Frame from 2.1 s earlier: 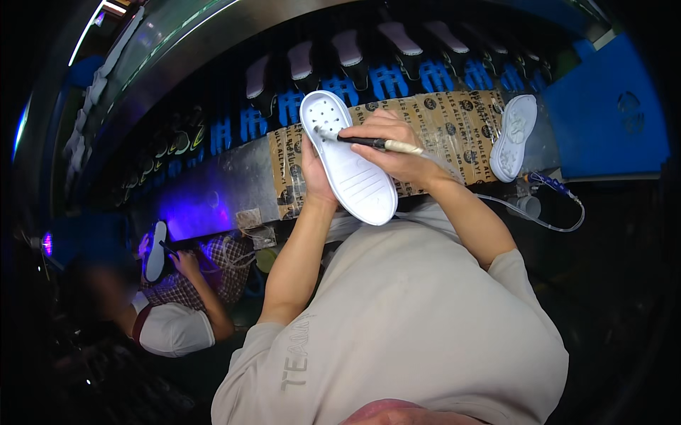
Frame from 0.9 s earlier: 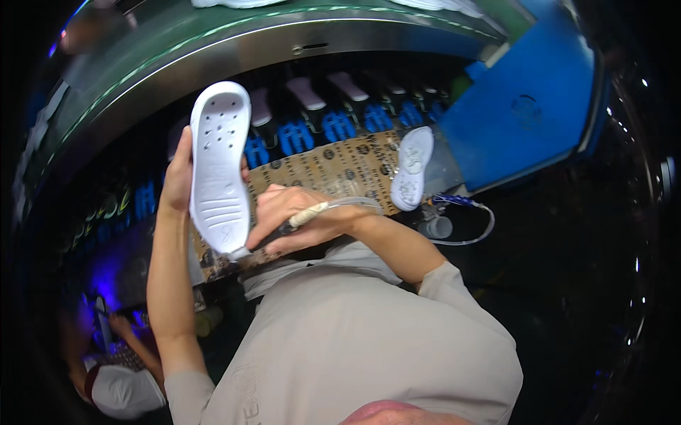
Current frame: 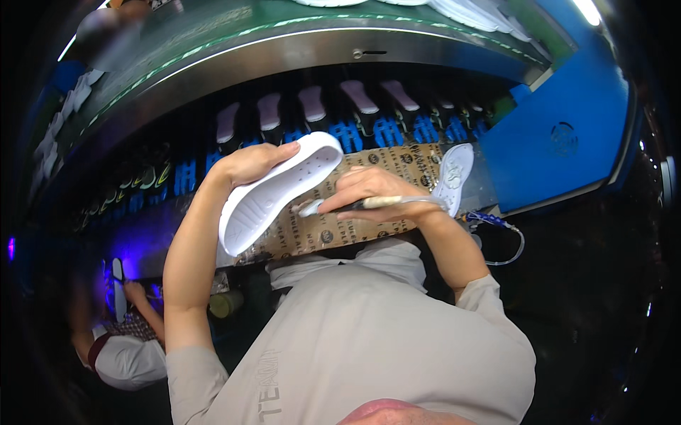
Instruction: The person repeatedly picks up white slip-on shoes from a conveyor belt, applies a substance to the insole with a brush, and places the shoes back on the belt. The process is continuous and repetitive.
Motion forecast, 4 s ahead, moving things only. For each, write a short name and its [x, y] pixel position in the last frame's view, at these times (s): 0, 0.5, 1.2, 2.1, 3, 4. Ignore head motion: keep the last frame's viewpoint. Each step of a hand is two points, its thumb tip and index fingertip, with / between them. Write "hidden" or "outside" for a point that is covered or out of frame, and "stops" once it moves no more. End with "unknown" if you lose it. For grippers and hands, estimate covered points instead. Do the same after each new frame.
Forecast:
black-handled glue brush with tube: [351, 205] [358, 191] [363, 196] [353, 209] [362, 176] [302, 205]
white shoe sole: [279, 193] [273, 198] [263, 2] stops
white shoe sole: hidden hidden hidden [130, 49] [285, 237] [288, 207]
left hand: [299, 145]/[294, 168] [285, 150]/[285, 167] [158, 69]/[155, 63] [125, 61]/[112, 63] [238, 202]/[272, 185] [245, 175]/[278, 158]
right hand: [338, 215]/[320, 205] [351, 203]/[337, 189] [359, 202]/[354, 190] [343, 213]/[338, 199] [353, 180]/[347, 172] [295, 215]/[283, 203]

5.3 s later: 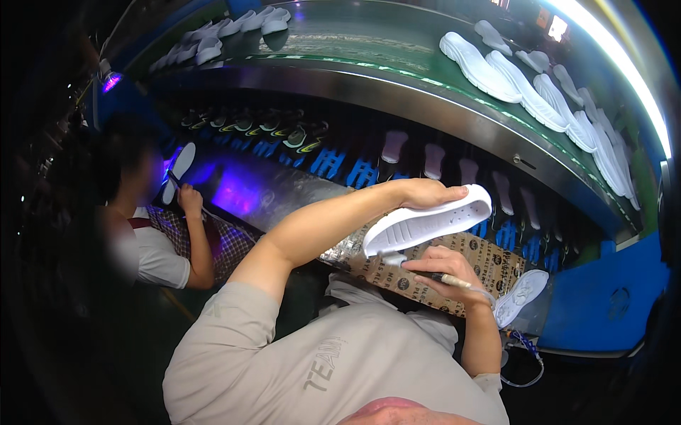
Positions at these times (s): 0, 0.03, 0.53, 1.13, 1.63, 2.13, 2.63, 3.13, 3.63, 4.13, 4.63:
black-handled glue brush with tube: [428, 273] [428, 275] [445, 267] [466, 245] [498, 263] [452, 283] [444, 269] [482, 264] [446, 252] [423, 243] [409, 256]
white shoe sole: [428, 222] [425, 225] [396, 229] [385, 230] [418, 177] [481, 35] stops
white shoe sole: hidden hidden hidden hidden hidden hidden [277, 15] [354, 88] [393, 261] [397, 249] [392, 216]
left hand: [469, 191]/[452, 210] [468, 196]/[451, 211] [451, 209]/[428, 216] [424, 192]/[424, 210] [438, 114]/[475, 140] [367, 15]/[352, 7] [286, 35]/[266, 29] [283, 70]/[307, 62] [374, 219]/[412, 236] [380, 207]/[413, 213] [373, 178]/[413, 187]
right hand: [417, 278]/[409, 264] [419, 277]/[412, 262] [434, 274]/[427, 257] [447, 253]/[449, 236] [486, 268]/[494, 251] [442, 283]/[447, 268] [437, 272]/[441, 256] [472, 260]/[475, 248] [438, 251]/[437, 240] [414, 244]/[412, 229] [401, 260]/[399, 246]

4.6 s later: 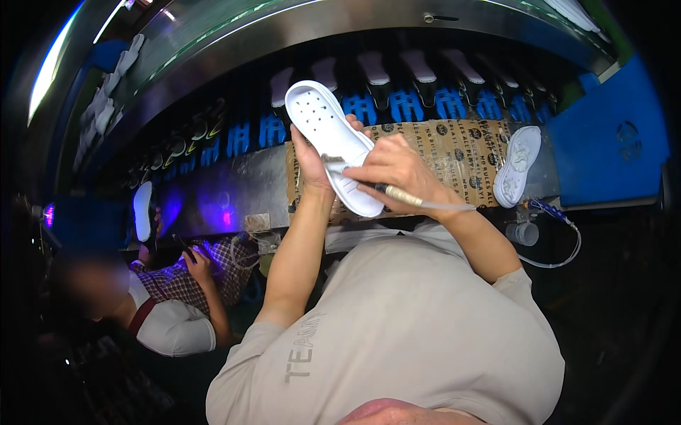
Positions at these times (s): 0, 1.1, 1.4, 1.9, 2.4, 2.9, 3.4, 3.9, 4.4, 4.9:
black-handled glue brush with tube: [369, 182] [416, 190] [429, 173] [430, 154] [465, 159] [440, 197] [422, 188] [457, 163] [411, 163] [383, 181]
white shoe sole: [333, 148] [364, 158] [355, 170] [345, 165] [336, 91] outside stops
white shoe sole: hidden hidden hidden hidden hidden hidden [88, 121] [182, 89] [371, 192] [362, 172]
left hand: [293, 122]/[338, 107] [401, 113]/[384, 128] [392, 122]/[374, 137] [355, 113]/[365, 129] [298, 28]/[357, 25] [139, 56]/[117, 63] [100, 136]/[87, 144] [144, 128]/[153, 107] [330, 160]/[380, 159] [325, 140]/[358, 128]
right hand: [364, 190]/[352, 177] [405, 200]/[386, 189] [418, 192]/[400, 180] [417, 172]/[406, 153] [445, 170]/[445, 143] [430, 202]/[425, 183] [414, 194]/[408, 176] [446, 165]/[442, 150] [404, 167]/[397, 153] [374, 184]/[363, 169]

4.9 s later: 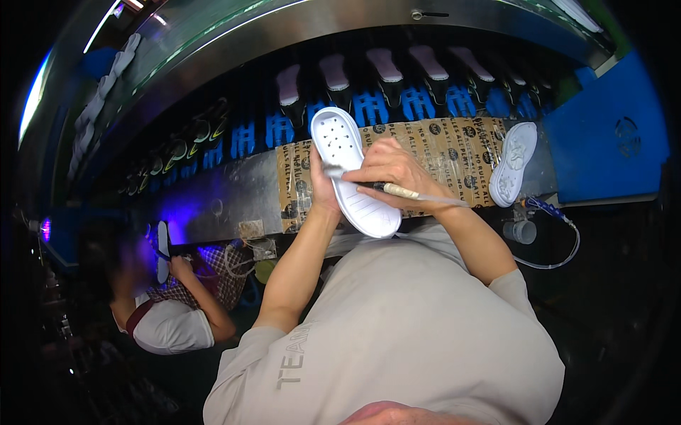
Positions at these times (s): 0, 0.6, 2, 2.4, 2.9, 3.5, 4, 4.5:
black-handled glue brush with tube: [370, 183] [378, 191] [416, 162] [391, 158] [453, 163] [420, 165] [410, 163] [457, 155]
white shoe sole: [353, 174] [310, 138] [324, 176] [339, 157] outside stops
white shoe sole: hidden hidden hidden hidden hidden [132, 51] [200, 11] [249, 109]
left hand: [314, 143]/[347, 130] [264, 107]/[321, 93] [356, 124]/[347, 145] [322, 102]/[355, 110] outside [136, 61]/[115, 66] [185, 44]/[162, 51] [192, 135]/[211, 102]
right hand: [362, 186]/[350, 171] [368, 219]/[351, 205] [403, 183]/[387, 173] [376, 171]/[368, 148] [439, 172]/[441, 144] [409, 172]/[406, 151] [401, 170]/[395, 150] [445, 157]/[441, 142]

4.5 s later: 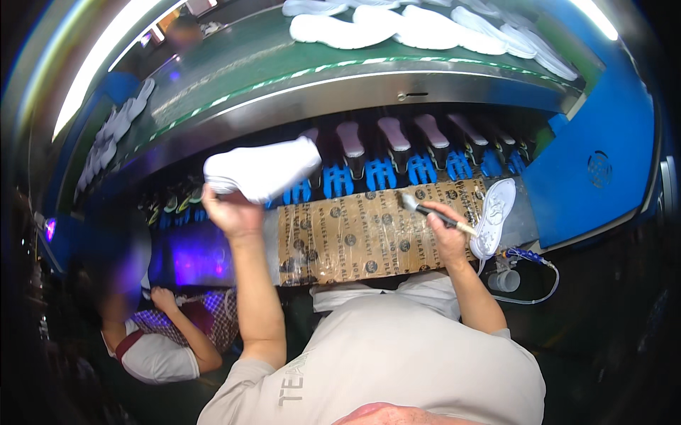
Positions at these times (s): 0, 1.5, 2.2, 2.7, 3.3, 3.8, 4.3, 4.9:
black-handled glue brush with tube: [436, 216] [360, 268] [371, 254] [409, 240] [418, 221] [401, 217] [423, 214] [414, 235]
white shoe sole: [262, 170] [313, 199] [366, 204] [335, 226] [327, 228] [329, 219] [333, 85] [287, 21]
left hand: [211, 185]/[231, 158] [266, 174]/[307, 157] [375, 163]/[371, 181] [368, 183]/[359, 201] [352, 173]/[351, 195] [304, 205]/[336, 196] [268, 82]/[334, 70] [146, 130]/[131, 135]
right hand: [426, 218]/[423, 205] [348, 274]/[334, 264] [366, 260]/[349, 251] [399, 248]/[384, 238] [408, 236]/[396, 219] [389, 222]/[384, 205] [419, 218]/[418, 206] [405, 237]/[404, 227]

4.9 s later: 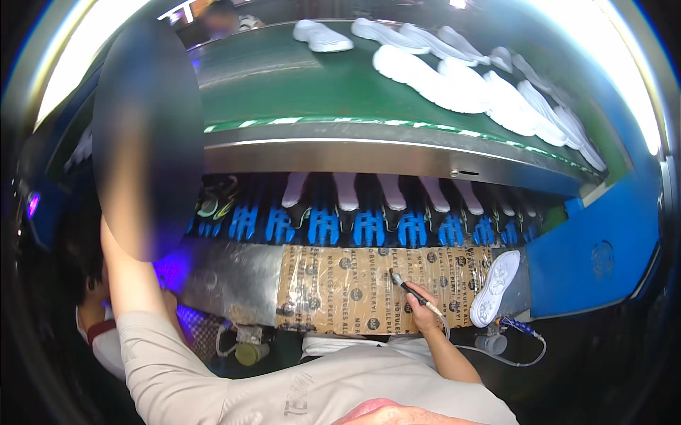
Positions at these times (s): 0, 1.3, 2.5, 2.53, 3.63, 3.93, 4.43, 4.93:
black-handled glue brush with tube: [415, 294] [406, 290] [359, 329] [359, 326] [380, 319] [388, 324] [406, 319] [417, 305]
white shoe sole: hidden [338, 308] [316, 259] [315, 262] [376, 256] [368, 271] [344, 283] [330, 289]
left hand: [143, 124]/[126, 125] [304, 285]/[345, 282] [293, 247]/[334, 238] [291, 246]/[332, 237] [407, 232]/[392, 243] [411, 249]/[389, 256] [383, 263]/[363, 263] [360, 261]/[346, 268]
right hand: [406, 296]/[407, 285] [396, 294]/[392, 285] [350, 329]/[341, 317] [350, 337]/[340, 325] [365, 326]/[351, 315] [377, 331]/[361, 323] [396, 325]/[380, 319] [402, 313]/[393, 301]

